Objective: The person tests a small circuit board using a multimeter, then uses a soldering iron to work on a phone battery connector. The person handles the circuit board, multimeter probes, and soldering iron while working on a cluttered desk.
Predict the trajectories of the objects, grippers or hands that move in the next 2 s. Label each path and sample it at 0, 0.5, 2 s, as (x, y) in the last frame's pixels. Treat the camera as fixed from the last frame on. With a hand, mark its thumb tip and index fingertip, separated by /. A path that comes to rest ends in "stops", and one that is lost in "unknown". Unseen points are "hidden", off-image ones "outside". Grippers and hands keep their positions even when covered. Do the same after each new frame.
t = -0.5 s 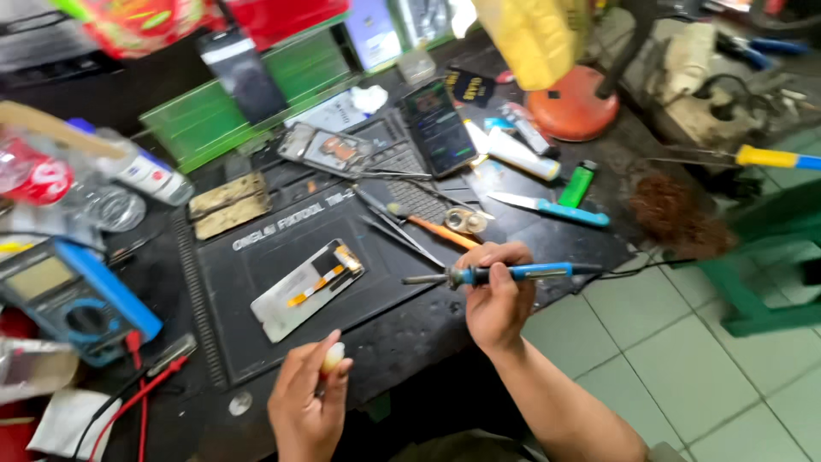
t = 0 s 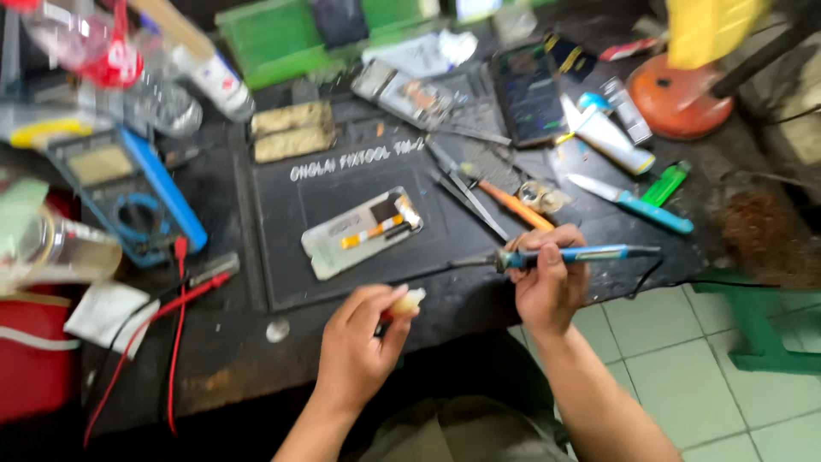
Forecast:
blue soldering iron: (554, 257) (538, 262) (552, 263)
right hand: (551, 252)/(540, 258) (529, 259)/(518, 267) (540, 257)/(528, 263)

